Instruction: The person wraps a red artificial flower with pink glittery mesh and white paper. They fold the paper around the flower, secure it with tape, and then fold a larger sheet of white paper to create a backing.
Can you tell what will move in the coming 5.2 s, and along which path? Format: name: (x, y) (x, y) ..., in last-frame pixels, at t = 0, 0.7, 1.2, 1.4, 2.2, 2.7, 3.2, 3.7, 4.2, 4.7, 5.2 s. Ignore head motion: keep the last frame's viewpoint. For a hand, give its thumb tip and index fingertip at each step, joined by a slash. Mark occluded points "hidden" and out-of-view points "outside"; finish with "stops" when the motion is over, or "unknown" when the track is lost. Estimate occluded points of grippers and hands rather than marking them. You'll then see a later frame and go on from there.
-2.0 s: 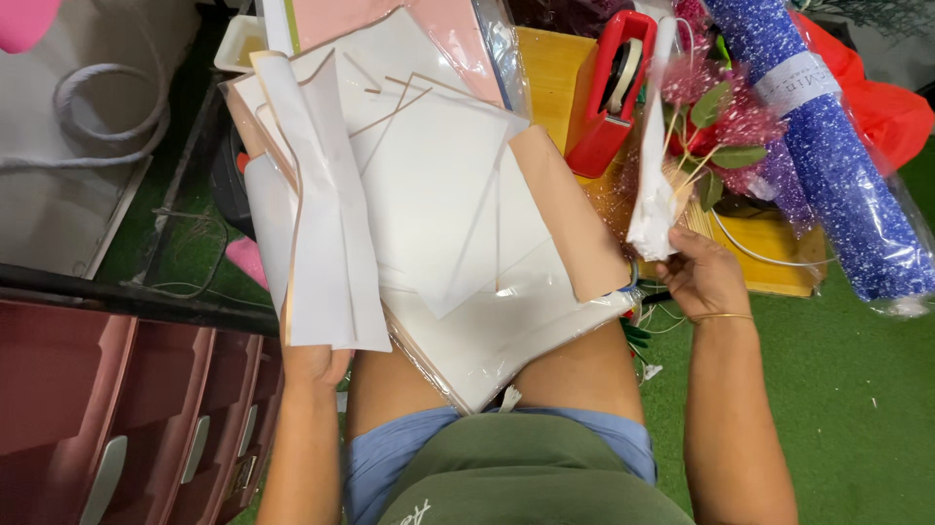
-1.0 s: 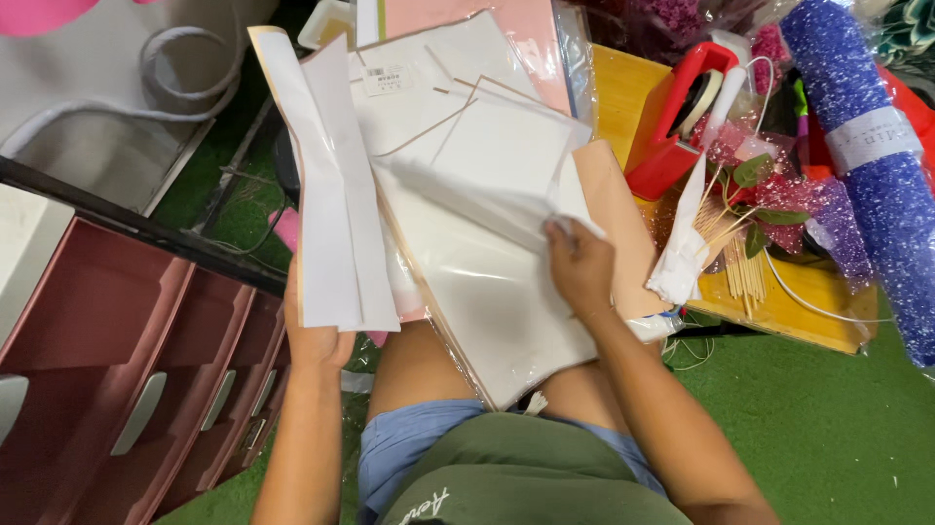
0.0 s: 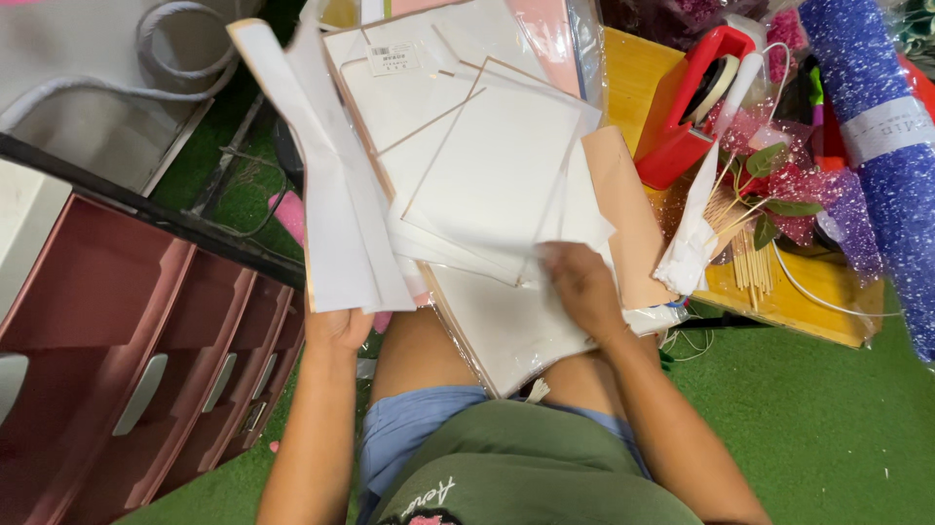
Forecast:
pleated white paper with gold edge: (333, 175) (332, 182) (293, 168) (323, 144) (423, 108) (443, 151) (441, 133) (441, 133) (441, 133) (434, 121) (411, 74)
white wrapping sheet with gold edge: (485, 172) (485, 172) (485, 172) (523, 176) (643, 154) (633, 149) (676, 188) (622, 241) (573, 231) (573, 190) (493, 199)
translucent white paper sheet: (497, 190) (446, 229) (393, 214) stops
left hand: (356, 242)/(361, 223) (398, 259)/(407, 247) (326, 245)/(328, 240) (346, 237)/(349, 230) (433, 167)/(424, 159) (433, 187)/(410, 174) (465, 164)/(465, 160) (522, 200)/(535, 147) (497, 179)/(495, 116) (416, 156)/(419, 129) (400, 119)/(413, 95)
right hand: (547, 257)/(542, 255) (517, 296)/(487, 294) (497, 272)/(503, 254) (514, 269)/(522, 263) (662, 248)/(657, 242) (685, 206)/(678, 202) (666, 213)/(653, 168) (691, 270)/(655, 242) (635, 239)/(637, 232) (654, 202)/(661, 189) (575, 204)/(581, 192)

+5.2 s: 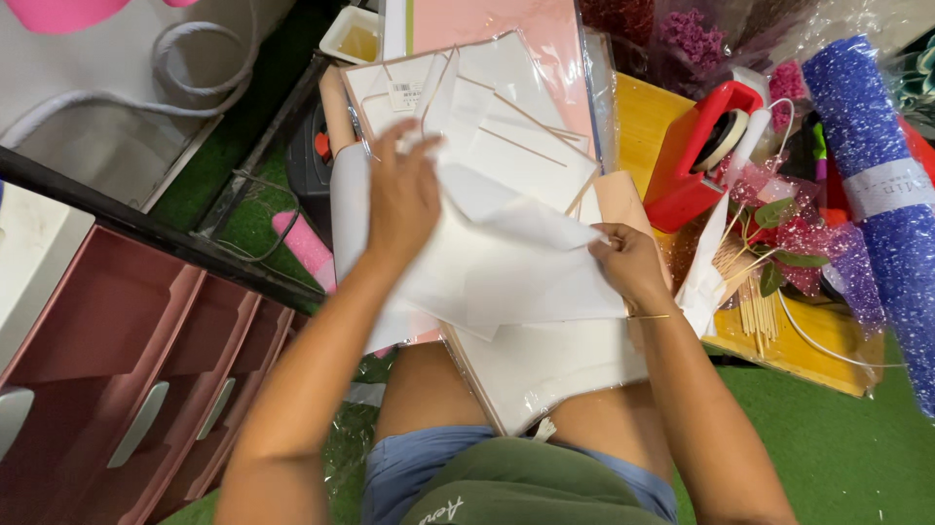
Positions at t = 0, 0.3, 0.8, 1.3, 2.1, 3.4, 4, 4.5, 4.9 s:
pleated white paper with gold edge: (435, 117) (420, 149) stops
white wrapping sheet with gold edge: (519, 248) (534, 221) (528, 204) (549, 210) (543, 212) (542, 204) (535, 200) (533, 194) (544, 203)
left hand: (425, 160)/(438, 139) (519, 268)/(524, 246) (530, 281)/(528, 254) (543, 301)/(533, 254) (549, 300)/(549, 240) (542, 260)/(529, 242) (563, 302)/(527, 230) (555, 308)/(525, 243) (562, 291)/(541, 250)
right hand: (588, 243)/(592, 231) (614, 226)/(611, 237) (559, 214)/(566, 224) (610, 246)/(628, 246) (597, 227)/(593, 233) (573, 232)/(570, 242) (575, 211)/(571, 221) (576, 224)/(568, 235) (597, 230)/(595, 234)

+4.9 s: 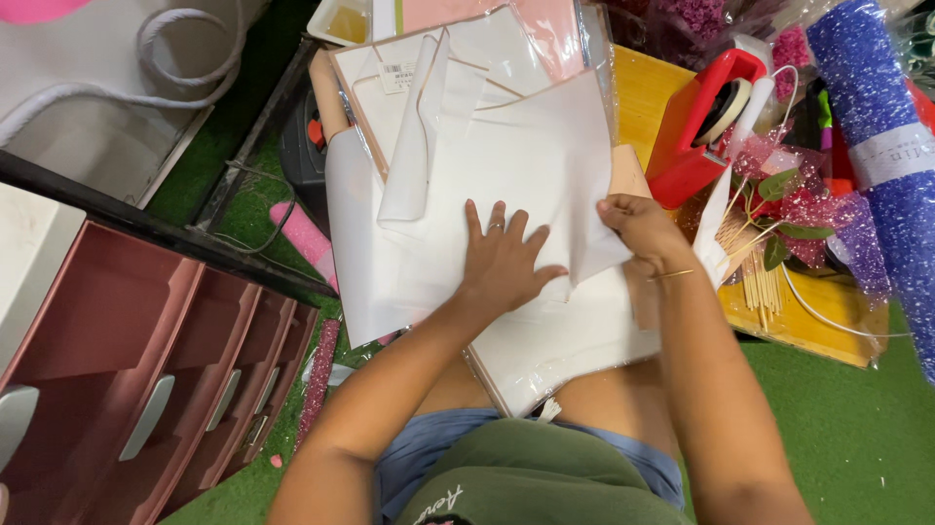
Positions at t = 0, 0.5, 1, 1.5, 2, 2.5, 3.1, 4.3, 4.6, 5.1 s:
white wrapping sheet with gold edge: (544, 182) (569, 192) (573, 187) (568, 182) (576, 187) (584, 192) (571, 182) (561, 186) (571, 189) (555, 167)
left hand: (564, 271)/(542, 230) (578, 273)/(560, 218) (583, 276)/(564, 220) (585, 275)/(565, 219) (584, 273)/(562, 216) (585, 273)/(562, 214) (587, 274)/(563, 214) (578, 275)/(540, 209) (584, 272)/(553, 204) (583, 264)/(568, 205)
right hand: (598, 209)/(596, 213) (651, 202)/(652, 209) (615, 213)/(621, 227) (621, 247)/(631, 241) (659, 249)/(673, 231) (630, 195)/(659, 190) (625, 188)/(621, 194) (609, 203)/(604, 203) (637, 214)/(634, 206) (622, 199)/(628, 204)

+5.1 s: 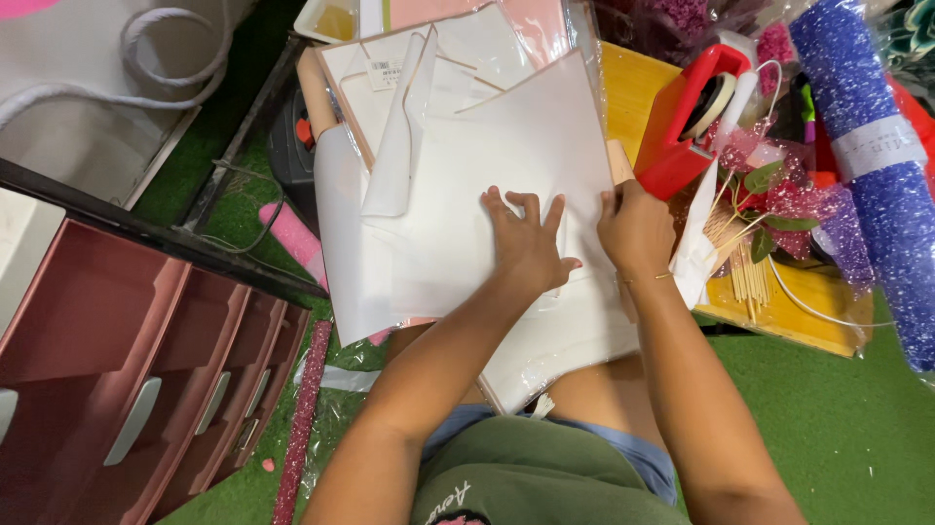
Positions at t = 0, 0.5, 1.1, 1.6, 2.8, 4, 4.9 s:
white wrapping sheet with gold edge: (544, 163) (531, 168) (552, 182) (541, 179) (531, 181) (533, 188) (540, 185)
left hand: (573, 260)/(557, 202) (538, 226)/(525, 194) (560, 274)/(528, 199) (553, 267)/(526, 211) (562, 295)/(532, 217) (517, 222)/(523, 210) (508, 198)/(523, 182)
right hand: (611, 195)/(616, 200) (564, 196)/(565, 210) (574, 182)/(573, 194) (554, 196)/(552, 208) (538, 217)/(542, 212) (538, 213)/(544, 207) (548, 205)/(553, 200)

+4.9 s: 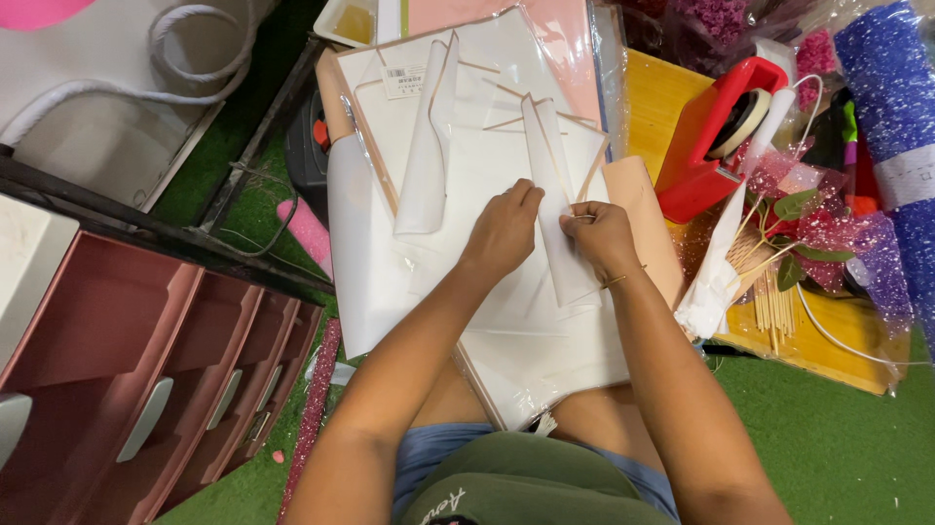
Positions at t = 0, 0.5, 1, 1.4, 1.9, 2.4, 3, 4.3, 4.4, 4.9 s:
left hand: (521, 213)/(538, 196) (540, 183)/(551, 154) (551, 186)/(554, 151) (556, 198)/(553, 151) (558, 200)/(551, 152) (561, 216)/(551, 153) (558, 218)/(544, 154) stops
right hand: (563, 220)/(569, 214) (564, 222)/(567, 217) (564, 221)/(567, 216) (563, 221)/(566, 217) (562, 221)/(565, 219) (570, 289)/(580, 295) (569, 296)/(581, 305) (739, 161)/(753, 168) (736, 172)/(744, 184) (747, 171)/(725, 182)

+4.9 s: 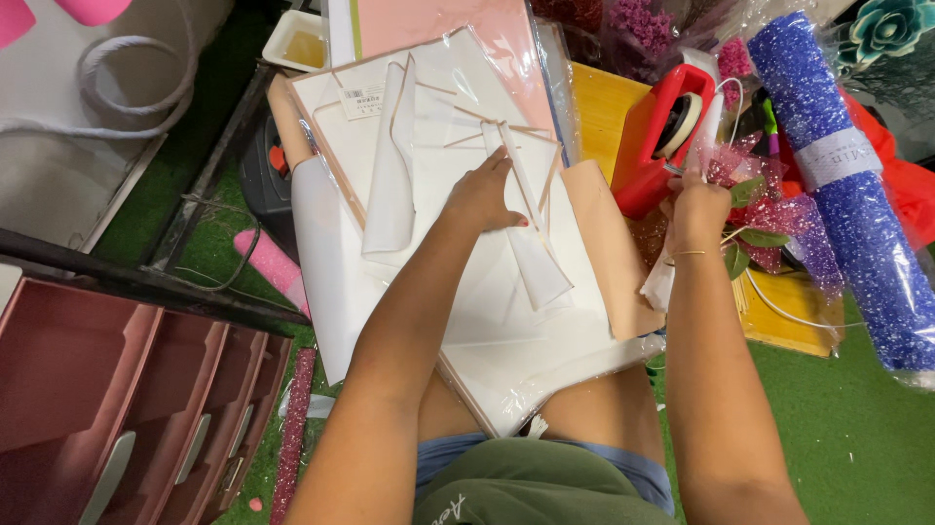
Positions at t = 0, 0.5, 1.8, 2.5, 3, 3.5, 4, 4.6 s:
right hand: (690, 167)/(671, 179) (668, 175)/(668, 186) (534, 200)/(533, 189) (518, 180)/(510, 132) (508, 173)/(512, 136) (595, 153)/(597, 136) (685, 161)/(678, 166) (670, 178)/(666, 196)

